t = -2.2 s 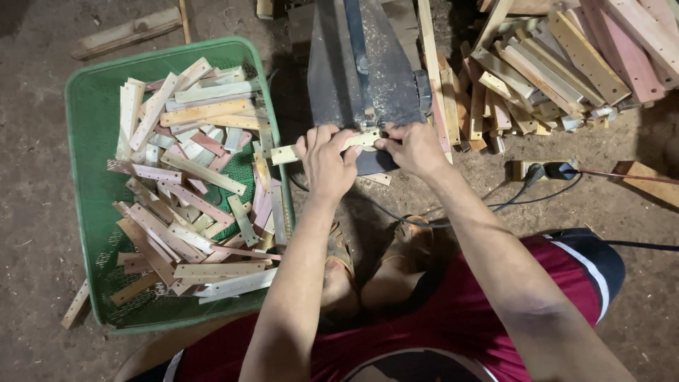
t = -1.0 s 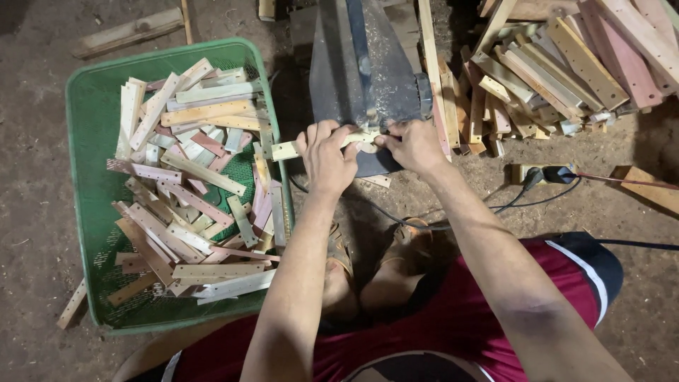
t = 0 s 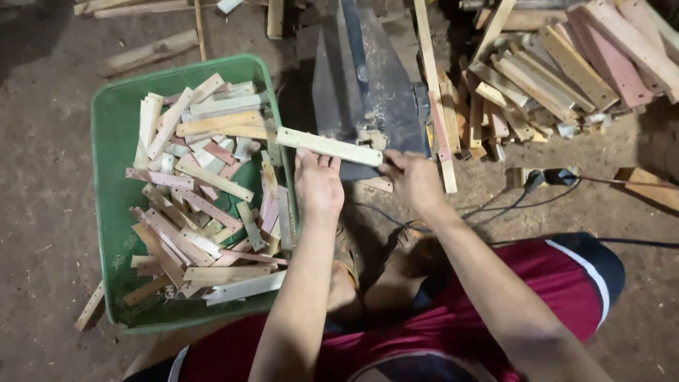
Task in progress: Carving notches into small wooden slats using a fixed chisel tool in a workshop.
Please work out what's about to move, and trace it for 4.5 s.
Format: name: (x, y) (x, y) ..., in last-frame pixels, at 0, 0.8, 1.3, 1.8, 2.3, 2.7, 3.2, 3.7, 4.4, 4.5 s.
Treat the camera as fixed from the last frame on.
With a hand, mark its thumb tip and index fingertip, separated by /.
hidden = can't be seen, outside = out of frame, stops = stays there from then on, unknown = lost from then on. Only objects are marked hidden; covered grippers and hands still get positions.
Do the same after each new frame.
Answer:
pale yellow-green wooden slat: (329, 147) (330, 156) (329, 156) (330, 153) (330, 152) (330, 156) (445, 130) outside hidden hidden
left hand: (299, 152)/(306, 139) (359, 162)/(356, 148) (358, 161)/(354, 147) (357, 158)/(354, 146) (355, 157)/(353, 142) (357, 159)/(355, 147) (478, 151)/(481, 127) (659, 119)/outside (297, 228)/(298, 228) (271, 226)/(270, 225)
right hand: (378, 174)/(382, 163) (384, 159)/(382, 147) (384, 159)/(383, 150) (384, 156)/(385, 145) (387, 154)/(389, 147) (384, 156)/(385, 150) (478, 158)/(486, 138) outside (312, 225)/(310, 221) (291, 227)/(288, 225)

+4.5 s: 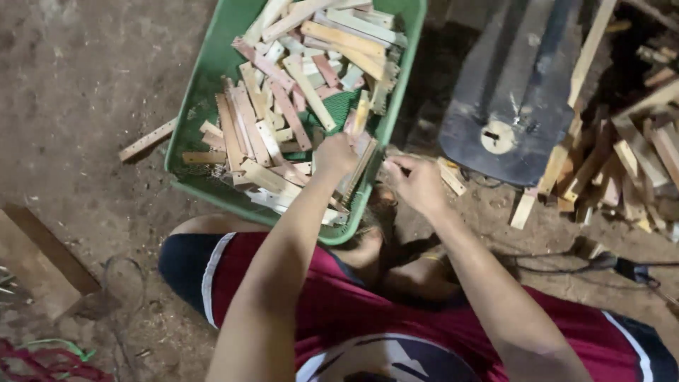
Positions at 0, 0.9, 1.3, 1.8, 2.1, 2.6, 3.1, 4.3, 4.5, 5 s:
white wooden slat: (356, 159) (327, 122) (388, 155) (454, 134) (455, 131) (452, 127) stops
left hand: (357, 154)/(353, 152) (324, 120)/(324, 118) (422, 168)/(427, 152) (485, 153)/(491, 139) (489, 148)/(496, 134) (490, 143)/(495, 132) stops
right hand: (389, 163)/(386, 159) (373, 137)/(374, 126) (447, 174)/(448, 155) (510, 162)/(510, 149) (510, 156)/(510, 147) (505, 156)/(507, 146) (507, 156)/(510, 146) stops

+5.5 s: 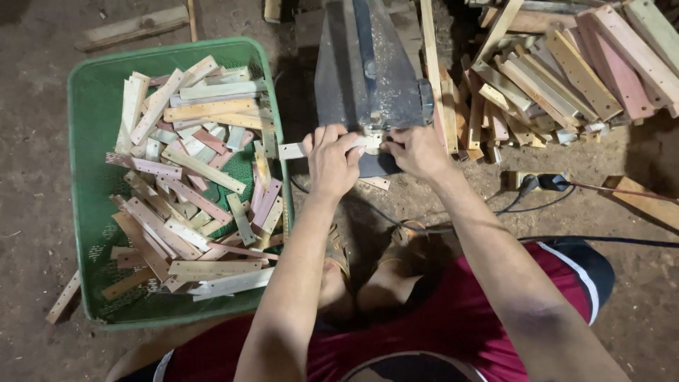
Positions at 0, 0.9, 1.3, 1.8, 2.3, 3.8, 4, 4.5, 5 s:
white wooden slat: (330, 146) (334, 148) (330, 149) (329, 148) (330, 148) (329, 145) (329, 145) (332, 162) (590, 46)
left hand: (360, 151)/(359, 143) (365, 160)/(361, 139) (364, 156)/(362, 144) (363, 154)/(360, 145) (361, 152)/(360, 142) (360, 149)/(359, 139) (360, 149)/(358, 140) (365, 168)/(364, 155) (591, 121)/(610, 87)
right hand: (384, 149)/(384, 144) (385, 160)/(385, 143) (386, 154)/(383, 143) (387, 156)/(384, 146) (386, 156)/(386, 144) (386, 154)/(390, 145) (385, 155)/(390, 146) (389, 166)/(383, 154) (586, 108)/(611, 86)

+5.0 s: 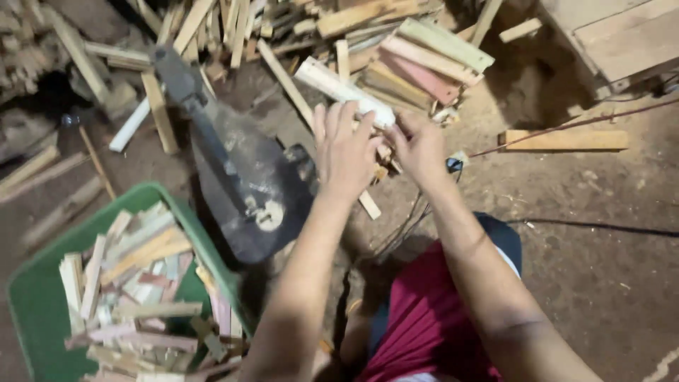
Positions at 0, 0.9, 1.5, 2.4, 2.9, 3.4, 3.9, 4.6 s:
pink wooden slat: (157, 340) (157, 340) (140, 341) (231, 273) (240, 248) (240, 243) stops
left hand: (380, 139)/(373, 114) (261, 304)/(262, 300) (160, 336)/(149, 350) (243, 281)/(235, 272) (264, 244)/(255, 236) (260, 240)/(254, 232) (257, 238)/(250, 231) (257, 237)/(249, 229)
right hand: (382, 127)/(386, 106) (254, 283)/(256, 279) (166, 365)/(159, 356) (278, 260)/(273, 243) (286, 230)/(281, 217) (288, 223)/(283, 213) (285, 224)/(284, 215) (285, 228)/(287, 218)

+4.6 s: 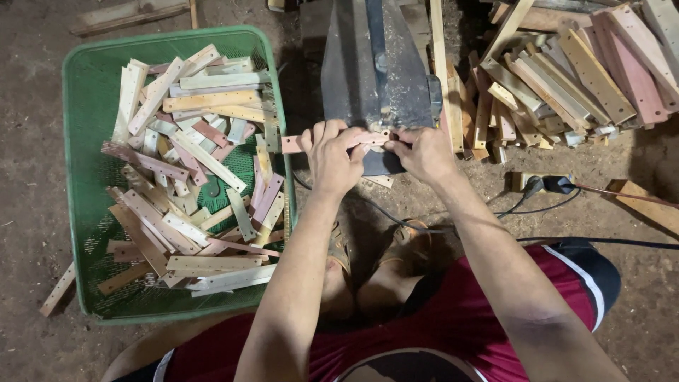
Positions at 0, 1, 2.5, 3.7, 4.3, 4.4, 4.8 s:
left hand: (362, 148)/(361, 136) (363, 144)/(362, 132) (375, 156)/(371, 139) (367, 151)/(366, 140) stops

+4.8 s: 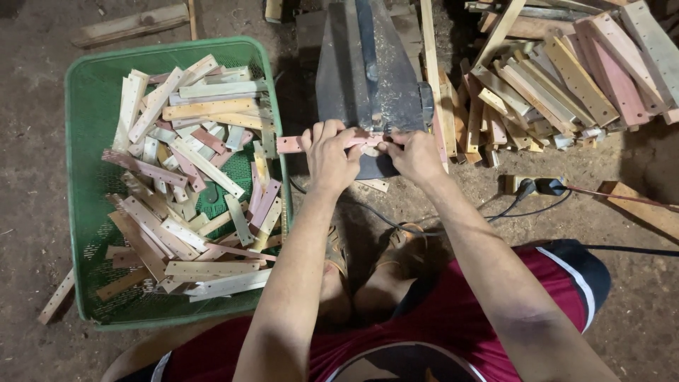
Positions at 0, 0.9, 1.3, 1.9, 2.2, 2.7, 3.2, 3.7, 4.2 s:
pink wooden slat: (330, 142) (366, 164) (636, 44) hidden hidden hidden hidden hidden hidden
cream wooden slat: (188, 236) hidden hidden hidden hidden hidden (132, 255) (232, 214) (337, 162)
left hand: (359, 148)/(359, 136) (403, 180)/(403, 159) (650, 87)/(664, 66) (628, 164)/(638, 131) (437, 202)/(437, 188) (195, 229)/(187, 237) (152, 222)/(139, 227) (288, 210)/(283, 192) (367, 170)/(362, 156)
right hand: (384, 152)/(390, 142) (406, 183)/(411, 150) (629, 92)/(668, 72) outside (439, 163)/(431, 172) (217, 239)/(213, 233) (176, 233)/(176, 225) (307, 204)/(307, 183) (387, 170)/(387, 156)

